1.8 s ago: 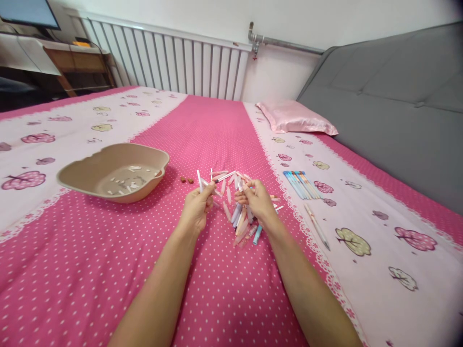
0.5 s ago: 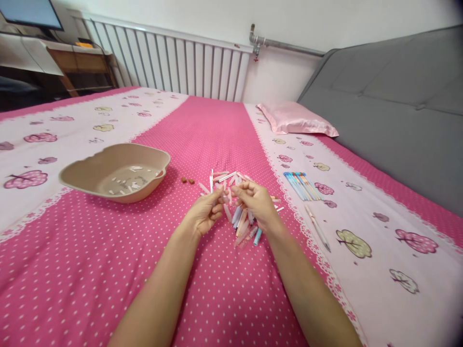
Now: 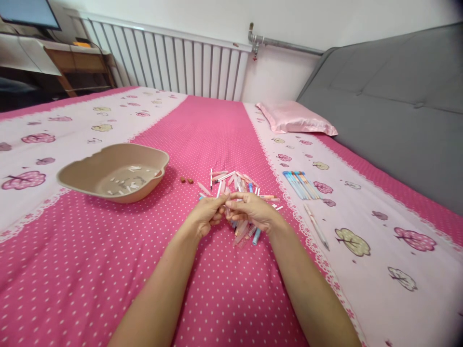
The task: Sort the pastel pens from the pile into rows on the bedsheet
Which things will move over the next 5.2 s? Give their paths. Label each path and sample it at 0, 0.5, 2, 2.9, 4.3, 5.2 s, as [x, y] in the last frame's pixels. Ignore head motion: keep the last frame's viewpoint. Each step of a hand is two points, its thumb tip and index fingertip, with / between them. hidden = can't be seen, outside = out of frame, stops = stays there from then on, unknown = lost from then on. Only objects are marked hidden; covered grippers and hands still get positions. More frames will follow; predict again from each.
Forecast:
pale pink pen with white refill: [219, 192] [231, 203] [238, 193] [234, 199] [221, 189] [203, 191]
translucent pink pen barrel: [229, 198] [249, 183] [249, 173] [257, 172] [234, 191] [215, 190]
left hand: [230, 190]/[225, 207] [234, 205]/[240, 210] [244, 203]/[245, 203] [239, 207]/[238, 211] [232, 193]/[233, 198] [215, 191]/[214, 189]
right hand: [224, 203]/[225, 202] [244, 182]/[249, 184] [242, 184]/[240, 183] [249, 178]/[249, 176] [236, 188]/[236, 191] [233, 203]/[232, 204]

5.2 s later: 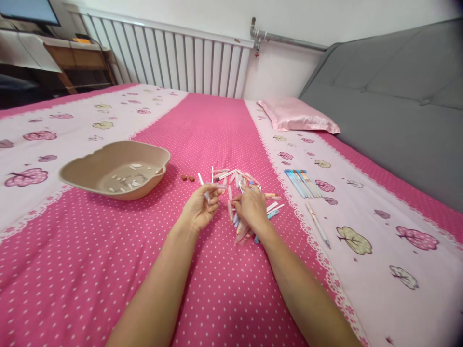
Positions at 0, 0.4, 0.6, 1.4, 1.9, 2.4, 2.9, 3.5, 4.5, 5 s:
pale pink pen with white refill: [204, 188] [204, 188] [204, 188] [205, 188] [205, 189] [207, 190] [209, 190] [222, 193] [236, 197] [241, 188]
translucent pink pen barrel: [216, 187] [218, 187] [218, 187] [219, 187] [219, 187] [223, 188] [227, 189] [232, 194] [246, 177] [250, 169]
left hand: [217, 188]/[216, 186] [216, 189]/[215, 187] [216, 188]/[215, 187] [216, 188]/[216, 188] [217, 188]/[217, 187] [219, 189]/[219, 188] [222, 190]/[221, 189] [234, 198]/[237, 200] [239, 203]/[243, 208] [249, 198]/[243, 204]
right hand: [234, 201]/[234, 202] [238, 203]/[235, 204] [240, 202]/[237, 205] [241, 203]/[241, 201] [241, 195]/[238, 196] [238, 189]/[233, 188] [233, 192]/[234, 187] [239, 196]/[233, 199] [241, 184]/[239, 185] [240, 181]/[243, 184]

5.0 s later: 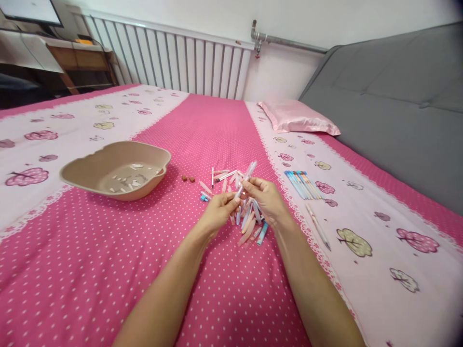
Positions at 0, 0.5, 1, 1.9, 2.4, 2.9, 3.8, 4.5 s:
left hand: [249, 199]/[243, 206] [254, 203]/[248, 205] [254, 204]/[253, 206] [254, 206]/[253, 210] [252, 203]/[253, 206] stops

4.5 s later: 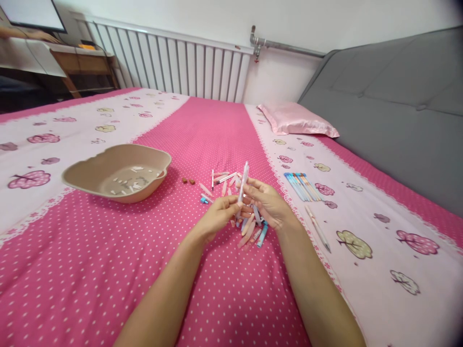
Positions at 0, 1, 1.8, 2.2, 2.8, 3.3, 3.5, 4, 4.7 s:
pale pink pen with white refill: [242, 190] [241, 190] [242, 191] [243, 191] [241, 189] [245, 188] [245, 188] [241, 188] [247, 182]
left hand: [252, 204]/[253, 207] [251, 205]/[253, 208] [250, 204]/[254, 211] [252, 205]/[256, 214] [251, 203]/[250, 211] [249, 206]/[251, 215] [249, 206]/[251, 213] [250, 205]/[247, 211] [236, 205]/[227, 194]
right hand: [241, 187]/[242, 180] [240, 190]/[237, 182] [241, 190]/[235, 181] [240, 190]/[236, 182] [238, 190]/[238, 186] [245, 188]/[238, 181] [246, 189]/[240, 183] [240, 187]/[236, 181] [242, 190]/[241, 190]

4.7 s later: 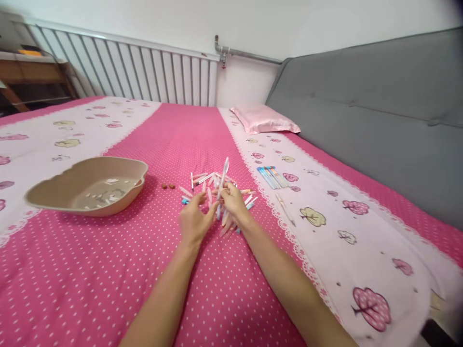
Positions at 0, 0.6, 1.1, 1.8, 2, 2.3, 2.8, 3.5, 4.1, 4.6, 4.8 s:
pale pink pen with white refill: [222, 181] [292, 192] [288, 204] [287, 203] [285, 204] [285, 201] [285, 200] [289, 205] stops
translucent pink pen barrel: [226, 167] [289, 181] [283, 197] [283, 197] [281, 197] [281, 196] [281, 195] [284, 198] stops
left hand: [213, 203]/[205, 194] [186, 248]/[167, 234] stops
right hand: [218, 189]/[217, 189] [298, 205]/[293, 202] [293, 207]/[295, 208] [288, 210]/[294, 205] [285, 212]/[294, 204] [289, 211]/[291, 205] [291, 210]/[290, 204] [288, 212]/[287, 205] [295, 212]/[302, 202] [306, 225]/[325, 219] [307, 232]/[328, 228]

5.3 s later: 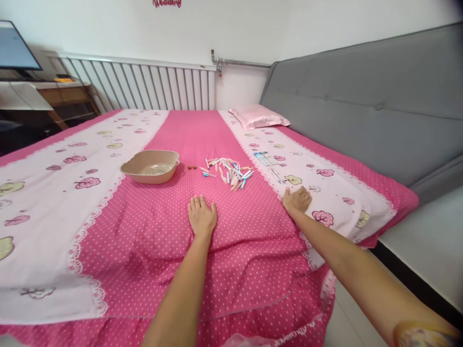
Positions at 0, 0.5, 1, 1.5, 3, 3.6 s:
right hand: [288, 189]/[301, 186] [290, 188]/[301, 186] [290, 188]/[300, 186] [289, 189]/[300, 187] [289, 189]/[299, 187] [314, 186]/[323, 188]

